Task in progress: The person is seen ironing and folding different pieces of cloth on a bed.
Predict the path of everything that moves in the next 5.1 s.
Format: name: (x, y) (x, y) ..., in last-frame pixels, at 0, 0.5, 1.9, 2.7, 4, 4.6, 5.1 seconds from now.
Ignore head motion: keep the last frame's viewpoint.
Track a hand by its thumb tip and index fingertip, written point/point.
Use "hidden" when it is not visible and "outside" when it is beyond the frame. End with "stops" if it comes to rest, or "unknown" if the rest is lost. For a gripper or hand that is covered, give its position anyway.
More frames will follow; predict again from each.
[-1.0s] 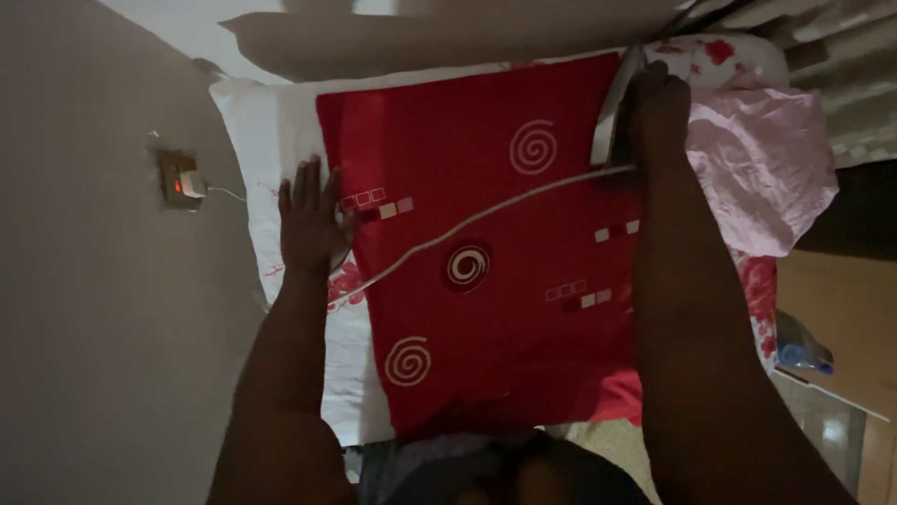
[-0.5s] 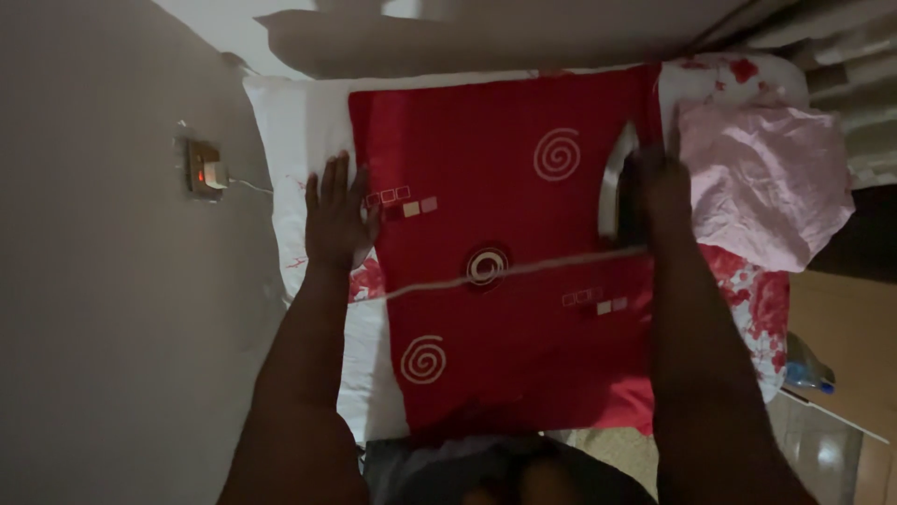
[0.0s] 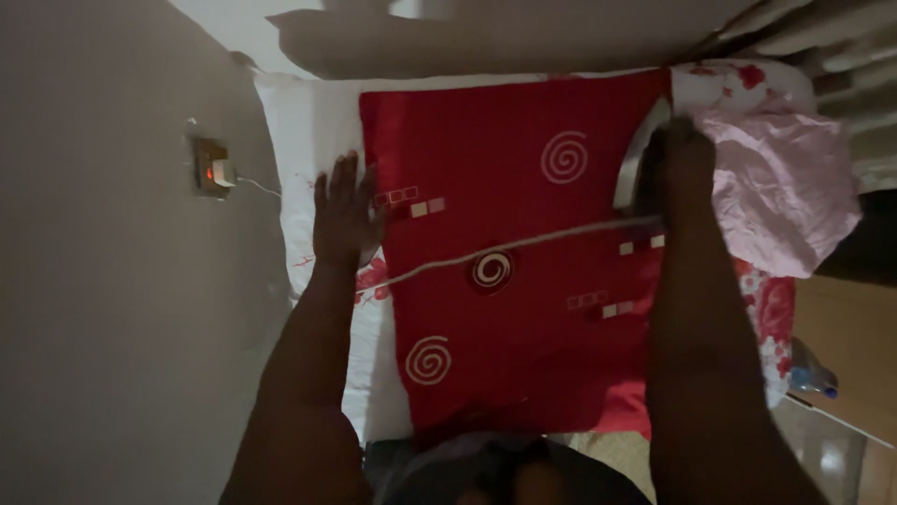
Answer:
corded clothes iron: (643, 166) (614, 160) (448, 155) (431, 269) (299, 173) (290, 206) (290, 206)
red cloth with spiral pattern: (516, 258) (516, 258) (516, 258) (516, 258) (516, 258) (474, 283) (483, 266)
left hand: (382, 202)/(367, 162) (379, 203)/(366, 164) (387, 197)/(361, 155) (336, 262)/(310, 235) (336, 305)/(332, 287) (364, 277)/(352, 263) (371, 269)/(368, 262)
right hand: (655, 140)/(665, 138) (627, 149)/(632, 141) (452, 133)/(460, 137) (426, 245)/(425, 233) (308, 208)/(307, 186) (536, 224)/(542, 209) (588, 243)/(602, 239)

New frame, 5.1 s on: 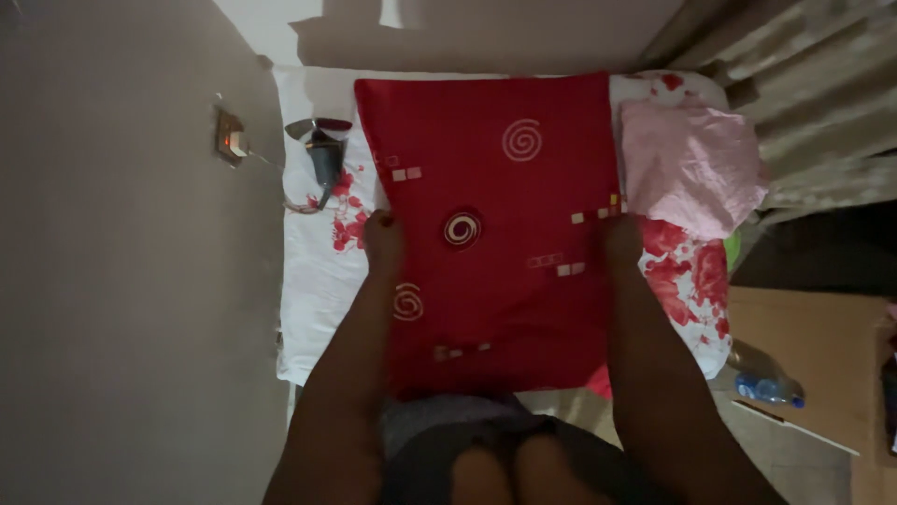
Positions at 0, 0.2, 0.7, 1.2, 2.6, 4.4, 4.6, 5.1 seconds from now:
red cloth with spiral pattern: (496, 233) (498, 232) (498, 263) (501, 273) (645, 495) outside outside outside
left hand: (395, 222)/(392, 217) (394, 235)/(398, 234) (392, 274)/(394, 280) (406, 223)/(410, 216) outside/(470, 448) outside outside outside
right hand: (596, 217)/(610, 216) (606, 236)/(604, 235) (585, 159)/(592, 157) (587, 194)/(587, 186) outside outside outside outside

